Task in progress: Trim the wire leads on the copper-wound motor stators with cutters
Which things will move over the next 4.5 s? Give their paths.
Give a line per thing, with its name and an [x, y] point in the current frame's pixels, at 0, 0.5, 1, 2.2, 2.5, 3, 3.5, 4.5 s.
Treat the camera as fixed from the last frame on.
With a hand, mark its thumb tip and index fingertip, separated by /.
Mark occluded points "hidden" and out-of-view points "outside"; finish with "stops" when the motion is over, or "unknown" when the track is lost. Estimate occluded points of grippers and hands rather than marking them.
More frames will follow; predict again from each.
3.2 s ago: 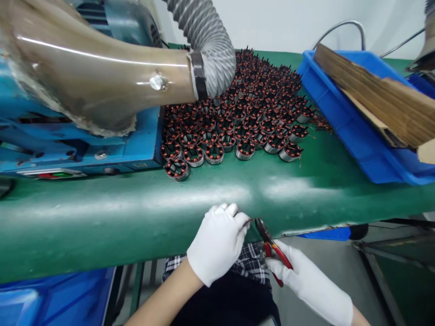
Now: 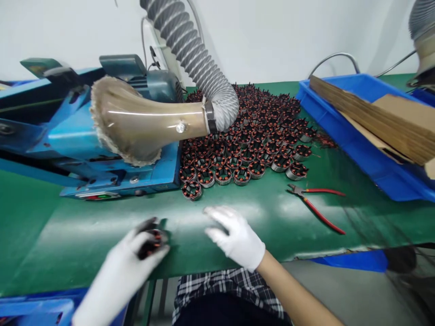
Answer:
copper-wound motor stator: [151, 241] [218, 243] [211, 246] [210, 244] [209, 244] [227, 239] [228, 232] [235, 235]
left hand: [163, 243]/[159, 241] [227, 254]/[216, 215] [232, 255]/[225, 223] [236, 246]/[228, 223] [240, 253]/[229, 224] [235, 245]/[243, 227] [239, 242]/[245, 241] [238, 248]/[240, 227]
right hand: [211, 228]/[207, 211] [226, 239]/[222, 228] [256, 236]/[254, 226] [248, 231]/[235, 229] [268, 234]/[257, 219] [247, 239]/[240, 237] [265, 219]/[265, 231] [252, 237]/[242, 232]

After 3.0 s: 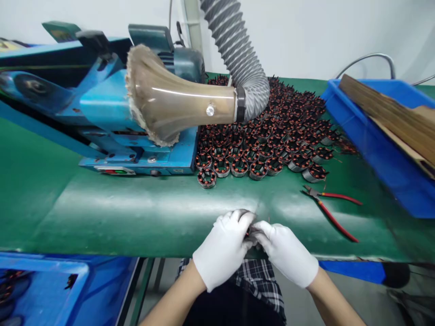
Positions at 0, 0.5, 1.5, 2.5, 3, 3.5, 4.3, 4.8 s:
red-handled wire cutters: [321, 198] [321, 198] [321, 198] [321, 198] [321, 198] [321, 198] [321, 198] [307, 225]
copper-wound motor stator: [248, 228] [247, 224] [247, 226] [245, 248] [246, 233] [242, 244] [237, 231] [249, 227]
left hand: [246, 236]/[257, 220] [252, 234]/[256, 234] [250, 240]/[254, 220] [251, 257]/[260, 236] [246, 248]/[248, 216] [247, 256]/[256, 238] [242, 246]/[243, 220] [255, 230]/[257, 232]
right hand: [258, 232]/[250, 230] [281, 215]/[279, 227] [265, 230]/[254, 225] [272, 232]/[269, 246] [268, 231]/[263, 235] [267, 229]/[266, 241] [302, 217]/[294, 219] unknown

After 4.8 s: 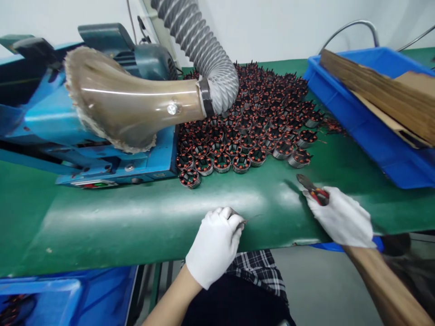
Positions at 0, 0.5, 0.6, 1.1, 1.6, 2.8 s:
red-handled wire cutters: [293, 215] [274, 251] [273, 251] [276, 246] [307, 196] [303, 180]
copper-wound motor stator: [235, 222] [246, 228] [246, 228] [236, 233] [210, 208] [212, 189]
left hand: [241, 225]/[244, 226] [250, 233]/[253, 233] [249, 232]/[253, 234] [248, 245]/[247, 222] [208, 221]/[210, 212] [226, 224]/[223, 201]

